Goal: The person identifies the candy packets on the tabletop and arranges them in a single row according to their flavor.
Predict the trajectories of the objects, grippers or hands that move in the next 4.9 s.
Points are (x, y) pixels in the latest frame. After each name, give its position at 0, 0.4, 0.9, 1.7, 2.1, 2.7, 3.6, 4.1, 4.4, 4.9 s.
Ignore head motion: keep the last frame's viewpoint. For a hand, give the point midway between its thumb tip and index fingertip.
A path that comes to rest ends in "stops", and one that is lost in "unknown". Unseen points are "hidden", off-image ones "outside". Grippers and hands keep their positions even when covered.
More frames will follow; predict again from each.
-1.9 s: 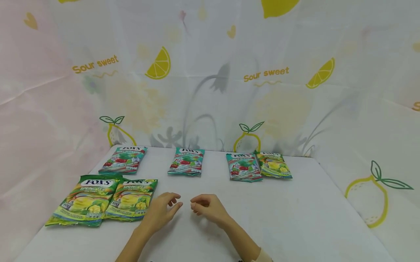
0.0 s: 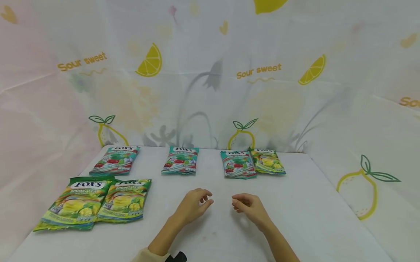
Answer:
left hand: (209, 200) (218, 202) (226, 200) (238, 196) (243, 195) (250, 190) (249, 181) (250, 179) (252, 179) (254, 179)
right hand: (229, 200) (240, 199) (247, 199) (258, 196) (264, 194) (270, 187) (278, 177) (284, 175) stops

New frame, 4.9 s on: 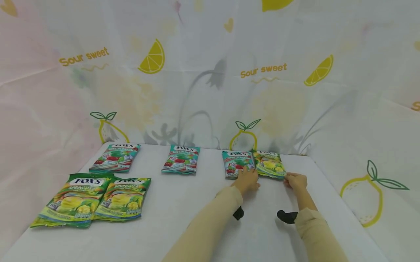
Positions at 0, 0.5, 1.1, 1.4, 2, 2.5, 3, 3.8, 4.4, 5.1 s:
green and yellow Fox's candy packet: (269, 165) (272, 173) (274, 179) (275, 183) (276, 189) (277, 196) (273, 204) (251, 207) (227, 204) (202, 203)
left hand: (256, 181) (255, 183) (256, 190) (254, 192) (256, 197) (258, 202) (253, 211) (232, 215) (209, 212) (182, 213)
right hand: (284, 177) (287, 185) (289, 192) (289, 199) (290, 205) (292, 213) (290, 222) (265, 224) (241, 218) (215, 216)

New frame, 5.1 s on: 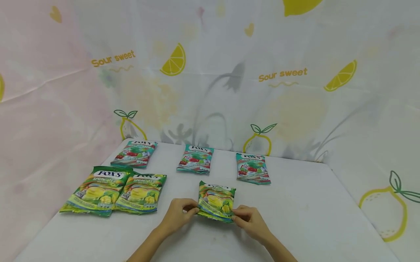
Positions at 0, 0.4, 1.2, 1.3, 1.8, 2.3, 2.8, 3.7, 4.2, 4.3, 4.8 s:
green and yellow Fox's candy packet: (216, 202) (205, 198) (187, 194) (185, 194) (179, 193) stops
left hand: (196, 210) (185, 207) (166, 203) (164, 203) (158, 206) (157, 208) (157, 208) (154, 215) stops
right hand: (227, 216) (215, 213) (197, 205) (195, 205) (189, 206) (191, 207) (190, 213) (193, 219) stops

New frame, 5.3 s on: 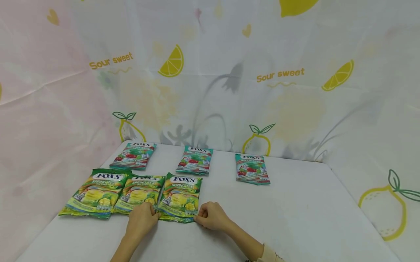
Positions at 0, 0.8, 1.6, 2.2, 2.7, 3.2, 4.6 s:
left hand: (153, 218) (180, 205) (212, 193) (226, 185) (228, 181) (230, 176) (237, 175)
right hand: (193, 222) (199, 215) (228, 202) (243, 190) (248, 183) (257, 177) (263, 178)

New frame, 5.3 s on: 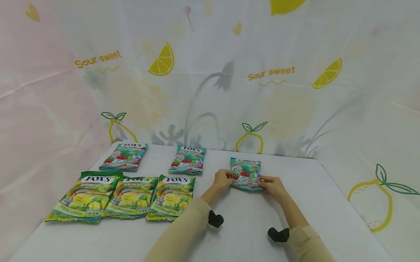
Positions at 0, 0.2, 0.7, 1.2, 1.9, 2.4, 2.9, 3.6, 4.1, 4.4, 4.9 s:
teal Fox's mint candy packet: (245, 175) (245, 177) (242, 181) (237, 186) (231, 196) (227, 200) (226, 202) (223, 204) stops
left hand: (229, 178) (229, 181) (225, 187) (220, 193) (214, 205) (210, 208) (207, 212) (202, 214) stops
right hand: (256, 181) (255, 183) (253, 187) (249, 193) (243, 204) (239, 207) (237, 209) (234, 212) (231, 215) (235, 220) (236, 223)

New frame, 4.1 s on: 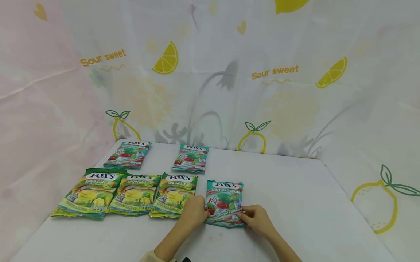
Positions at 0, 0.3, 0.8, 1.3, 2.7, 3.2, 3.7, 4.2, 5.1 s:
left hand: (203, 213) (203, 215) (203, 214) (201, 210) (179, 170) (173, 165) (175, 165) (175, 165) (177, 160)
right hand: (233, 214) (237, 219) (238, 222) (238, 214) (209, 177) (202, 168) (200, 167) (199, 167) (202, 162)

